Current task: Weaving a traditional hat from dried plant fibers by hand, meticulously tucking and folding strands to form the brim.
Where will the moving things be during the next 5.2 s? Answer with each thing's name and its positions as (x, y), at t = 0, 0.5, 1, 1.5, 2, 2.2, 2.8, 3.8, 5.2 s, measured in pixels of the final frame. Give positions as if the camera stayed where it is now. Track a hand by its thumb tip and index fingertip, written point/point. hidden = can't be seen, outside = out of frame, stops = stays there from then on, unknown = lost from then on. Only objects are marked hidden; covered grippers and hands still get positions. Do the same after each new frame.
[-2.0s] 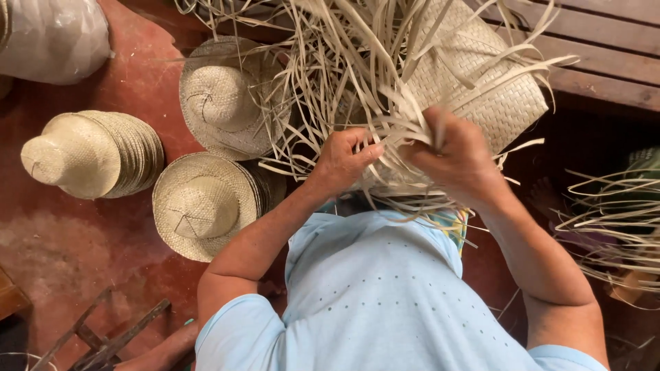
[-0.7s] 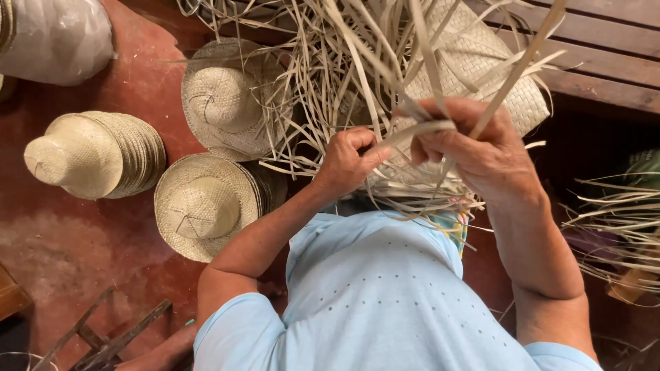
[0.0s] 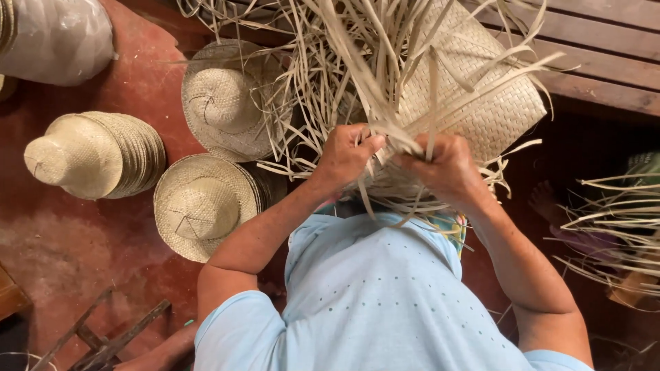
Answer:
partly woven straw hat with loose strands: (443, 95) (453, 107) (449, 104) (447, 105) (480, 95) (450, 93) (448, 100) (442, 89) (446, 101)
left hand: (385, 135)/(362, 155) (398, 138)/(370, 155) (388, 132)/(380, 142) (341, 112)/(337, 139) (447, 160)/(410, 164) (396, 134)/(388, 138) (388, 142)/(376, 156) (376, 130)/(368, 141) (365, 136)/(354, 137)
right hand: (393, 164)/(406, 170) (525, 259)/(500, 252) (408, 188)/(419, 196) (405, 191)/(419, 201) (405, 174)/(416, 187) (394, 179)/(404, 187) (412, 158)/(411, 149) (394, 139)/(395, 128) (362, 182)/(382, 173)

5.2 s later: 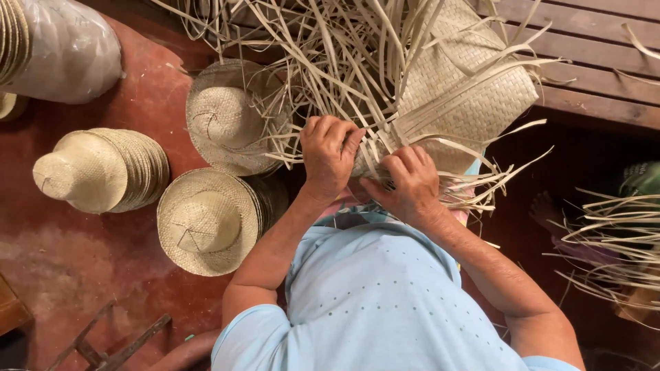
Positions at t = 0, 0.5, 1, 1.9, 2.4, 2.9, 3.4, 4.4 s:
left hand: (367, 130)/(357, 131) (358, 146)/(357, 149) (357, 151)/(360, 152) (366, 148)/(361, 152) (362, 149)/(358, 160) (362, 141)/(365, 148) (364, 140)/(364, 150) (372, 148)/(368, 151)
right hand: (365, 175)/(384, 166) (370, 171)/(383, 161) (362, 165)/(363, 158) (391, 151)/(393, 149) (469, 95)/(454, 113) (366, 158)/(373, 152) (388, 166)/(394, 164) (370, 139)/(359, 132)

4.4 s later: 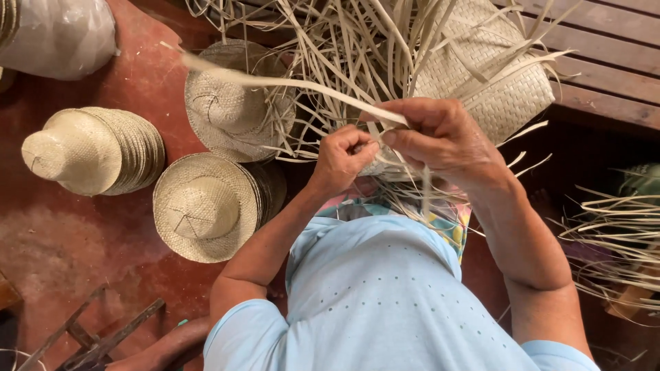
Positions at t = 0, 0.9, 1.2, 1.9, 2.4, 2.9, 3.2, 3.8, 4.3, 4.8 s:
left hand: (380, 146)/(375, 149) (379, 131)/(361, 157) (383, 134)/(369, 154) (383, 135)/(361, 158) (380, 139)/(362, 154) (390, 137)/(372, 157) (392, 140)/(372, 156) (392, 138)/(381, 150) (398, 135)/(383, 152) (396, 126)/(387, 142)
right hand: (382, 140)/(370, 131) (383, 156)/(387, 157) (405, 157)/(414, 154) (398, 144)/(406, 140) (398, 170)/(413, 175) (402, 140)/(409, 154) (404, 136)/(401, 138) (383, 131)/(390, 125) (390, 168)/(396, 159) (411, 145)/(420, 139)

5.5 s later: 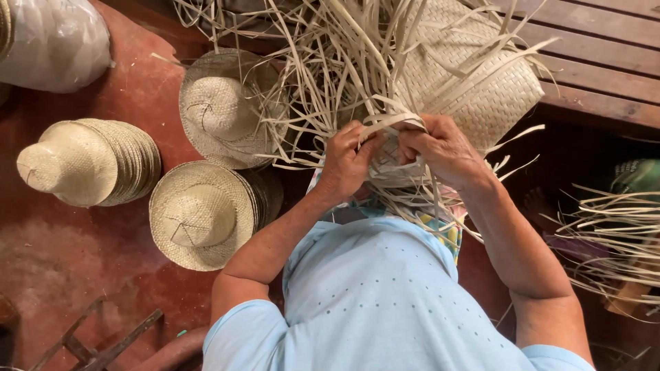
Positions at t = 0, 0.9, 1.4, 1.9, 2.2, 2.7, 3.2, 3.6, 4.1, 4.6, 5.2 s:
left hand: (381, 131)/(378, 144) (393, 136)/(383, 153) (384, 129)/(371, 154) (392, 130)/(368, 150) (394, 134)/(384, 132) (291, 36)/(291, 46) (358, 130)/(341, 133) (368, 137)/(359, 163) (386, 139)/(380, 142) (355, 119)/(355, 130) (374, 143)/(355, 125)
right hand: (403, 138)/(402, 151) (393, 138)/(406, 138) (393, 160)/(400, 154) (571, 141)/(658, 108) (392, 185)/(418, 159) (405, 176)/(416, 184) (401, 174)/(417, 182) (402, 177)/(415, 183) (402, 135)/(396, 125) (394, 132)/(391, 122) (391, 134)/(385, 129)

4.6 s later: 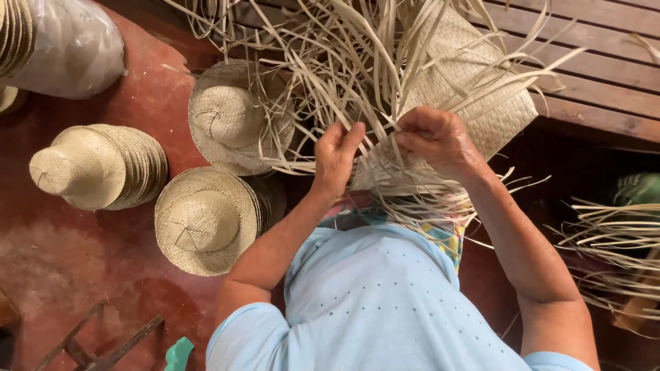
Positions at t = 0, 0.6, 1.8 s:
left hand: (361, 128)/(360, 139) (378, 151)/(361, 133) (393, 136)/(376, 137)
right hand: (398, 141)/(395, 131) (395, 142)/(390, 138) (394, 163)/(397, 165)

